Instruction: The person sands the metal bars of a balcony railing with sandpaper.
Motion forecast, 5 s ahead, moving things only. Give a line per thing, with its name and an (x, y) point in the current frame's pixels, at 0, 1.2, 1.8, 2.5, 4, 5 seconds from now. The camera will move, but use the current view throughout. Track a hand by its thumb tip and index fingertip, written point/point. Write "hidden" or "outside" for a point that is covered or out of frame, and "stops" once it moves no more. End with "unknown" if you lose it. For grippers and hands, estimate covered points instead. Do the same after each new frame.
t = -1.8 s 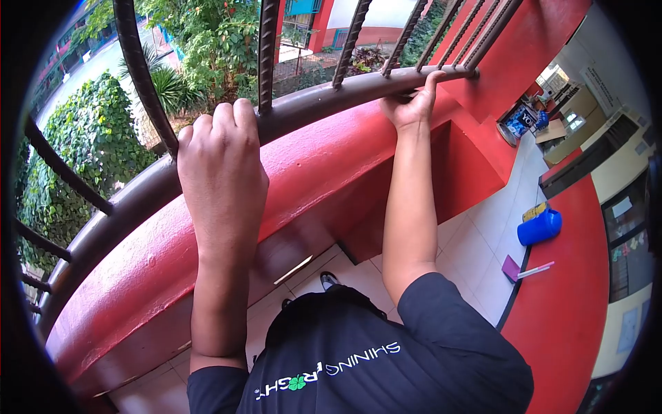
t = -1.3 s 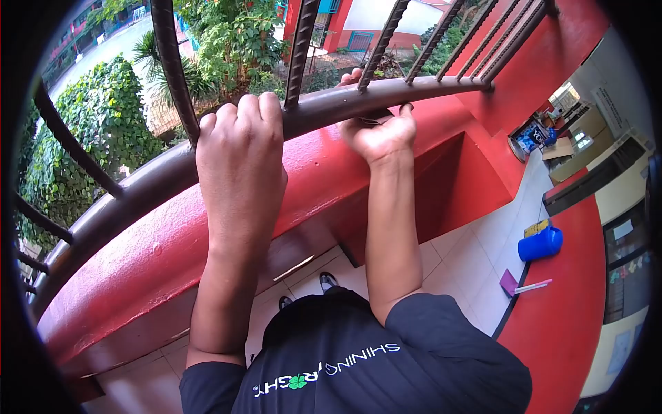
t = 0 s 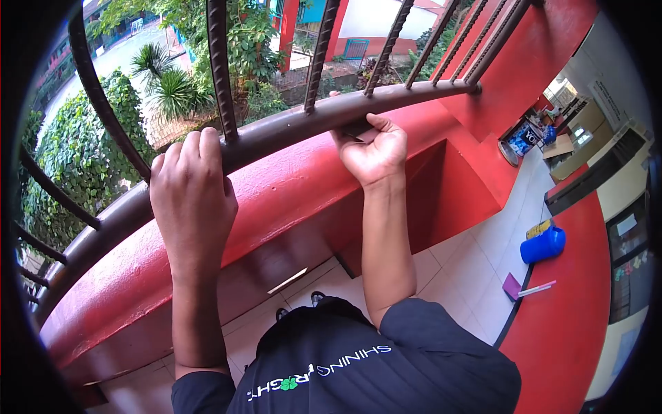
piece of brown sandpaper: (356, 129) (319, 145) (264, 170) (315, 145) (397, 116) (289, 156)
left hand: (208, 166)/(209, 148) (98, 226)/(71, 218) (116, 242)/(81, 219) (115, 236)/(84, 216) (95, 251)/(72, 226) (122, 242)/(84, 216)
right hand: (373, 110)/(356, 95) (365, 123)/(334, 89) (326, 142)/(291, 111) (332, 132)/(311, 103) (415, 119)/(401, 98) (309, 140)/(296, 119)

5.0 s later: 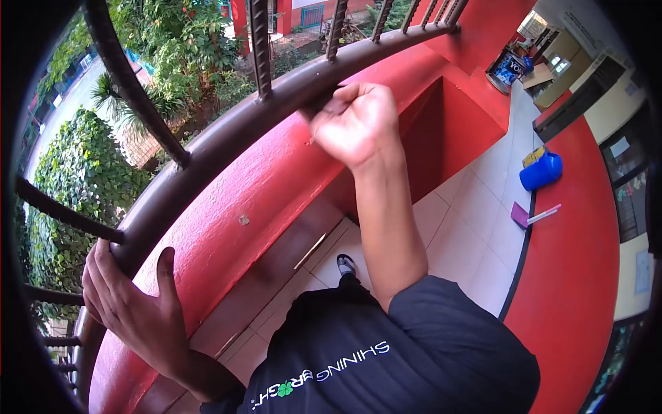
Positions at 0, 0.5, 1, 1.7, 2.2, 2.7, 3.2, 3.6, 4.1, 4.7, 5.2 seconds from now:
piece of brown sandpaper: (321, 105) (228, 179) (269, 141) (241, 172) (299, 204) (269, 203) (400, 237) (427, 277) (436, 301) (422, 325) (404, 341)
right hand: (340, 85)/(320, 69) (272, 139)/(228, 104) (288, 125)/(252, 94) (267, 163)/(223, 141) (311, 196)/(263, 170) (272, 183)/(239, 161) (421, 241)/(401, 229) (444, 280)/(427, 264) (449, 299)/(439, 294) (429, 318)/(412, 317) (445, 353)/(429, 347)

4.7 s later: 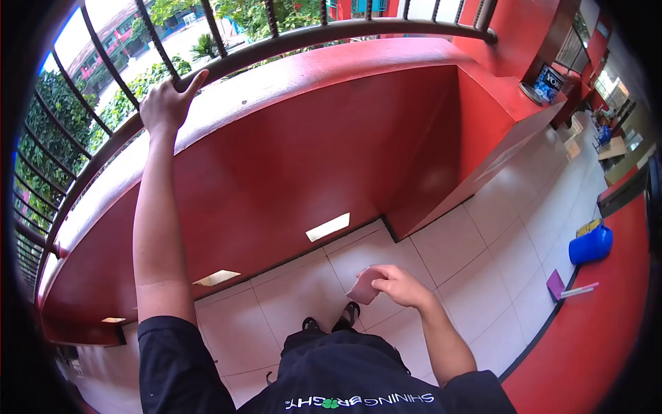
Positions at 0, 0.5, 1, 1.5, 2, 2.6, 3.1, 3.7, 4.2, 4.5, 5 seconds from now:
piece of brown sandpaper: (364, 287) (304, 237) (200, 135) (349, 50) (322, 54) (342, 50) (311, 57) (435, 69) (486, 200) (436, 282) (447, 263)
left hand: (206, 76)/(173, 94) (232, 77)/(198, 91) (201, 75)/(165, 76) (242, 39)/(213, 44) (243, 56)/(215, 66) (239, 46)/(215, 68) (241, 46)/(214, 71) (241, 45)/(213, 70) (239, 44)/(209, 60) (237, 44)/(208, 65) (364, 146)/(372, 145)
right hand: (374, 281)/(358, 273) (332, 268)/(323, 256) (220, 135)/(204, 116) (358, 48)/(347, 43) (339, 43)/(323, 36) (345, 39)/(335, 25) (319, 46)/(307, 33) (454, 77)/(439, 60) (503, 210)/(492, 198) (451, 285)/(441, 277) (464, 267)/(453, 260)

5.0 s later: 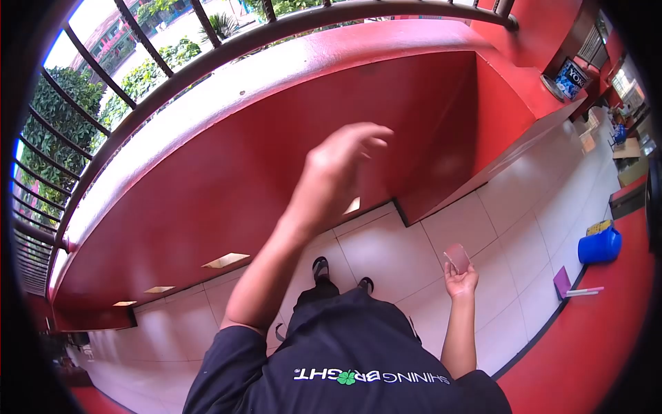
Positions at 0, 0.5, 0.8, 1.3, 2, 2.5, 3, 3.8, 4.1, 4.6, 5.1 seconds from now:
piece of brown sandpaper: (456, 258) (446, 252) (441, 235) (368, 56) (297, 8) outside outside outside (343, 2) outside outside
left hand: (371, 146)/(380, 145) outside outside (232, 50)/(213, 51) (220, 59)/(210, 57) (224, 58)/(210, 58) (221, 56)/(210, 53) (230, 51)/(194, 45) (245, 66)/(213, 52) stops
right hand: (472, 264)/(462, 255) (463, 257)/(451, 250) (459, 244)/(446, 238) (382, 57)/(377, 45) (291, 30)/(288, 16) (348, 3)/outside (358, 13)/outside (353, 13)/outside (351, 19)/(339, 2) (366, 7)/outside (367, 4)/outside

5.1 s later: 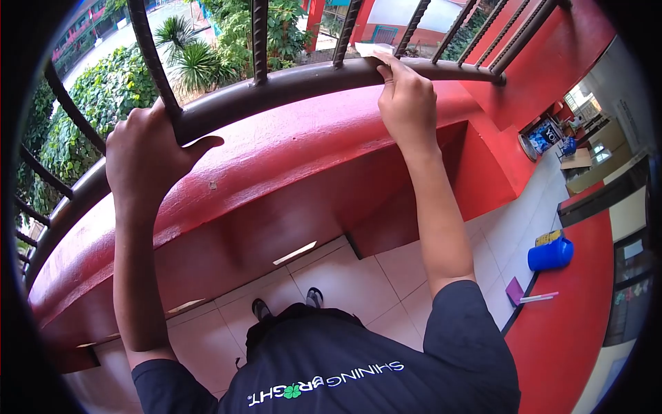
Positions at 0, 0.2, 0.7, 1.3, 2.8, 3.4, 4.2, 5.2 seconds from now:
piece of brown sandpaper: (374, 51) (373, 62) (363, 71) (410, 117) (398, 53) (400, 52) (377, 39) (379, 64)
right hand: (387, 73)/(376, 59) (375, 100)/(359, 72) (371, 105)/(360, 69) (427, 116)/(425, 113) (381, 58)/(384, 84) (386, 59)/(392, 87) (368, 51)/(385, 74) (362, 71)/(366, 97)

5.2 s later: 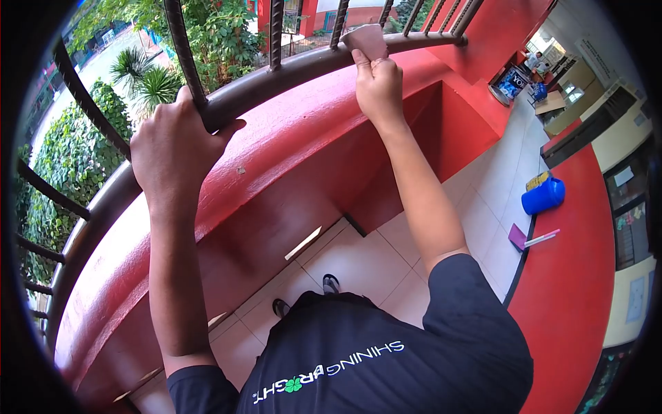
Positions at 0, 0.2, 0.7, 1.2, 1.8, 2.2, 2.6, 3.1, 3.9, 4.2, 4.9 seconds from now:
piece of brown sandpaper: (366, 42) (361, 47) (362, 50) (368, 39) (360, 52) (381, 54) (434, 88) (423, 71) (399, 40) hidden hidden
left hand: (234, 124)/(188, 116) (237, 123)/(190, 114) (235, 125)/(188, 117) (280, 99)/(248, 69) (250, 84)/(253, 86) (255, 86)/(251, 85) (255, 86)/(256, 85) (248, 88)/(251, 85) (276, 89)/(264, 60) (216, 127)/(166, 107) (256, 116)/(187, 133)
right hand: (354, 49)/(359, 72) (348, 54)/(355, 77) (352, 55)/(355, 68) (362, 47)/(362, 57) (352, 54)/(351, 73) (369, 64)/(368, 75) (425, 92)/(424, 98) (383, 352)/(388, 349) (390, 50)/(388, 52) (359, 34)/(363, 35) (351, 25)/(352, 23)

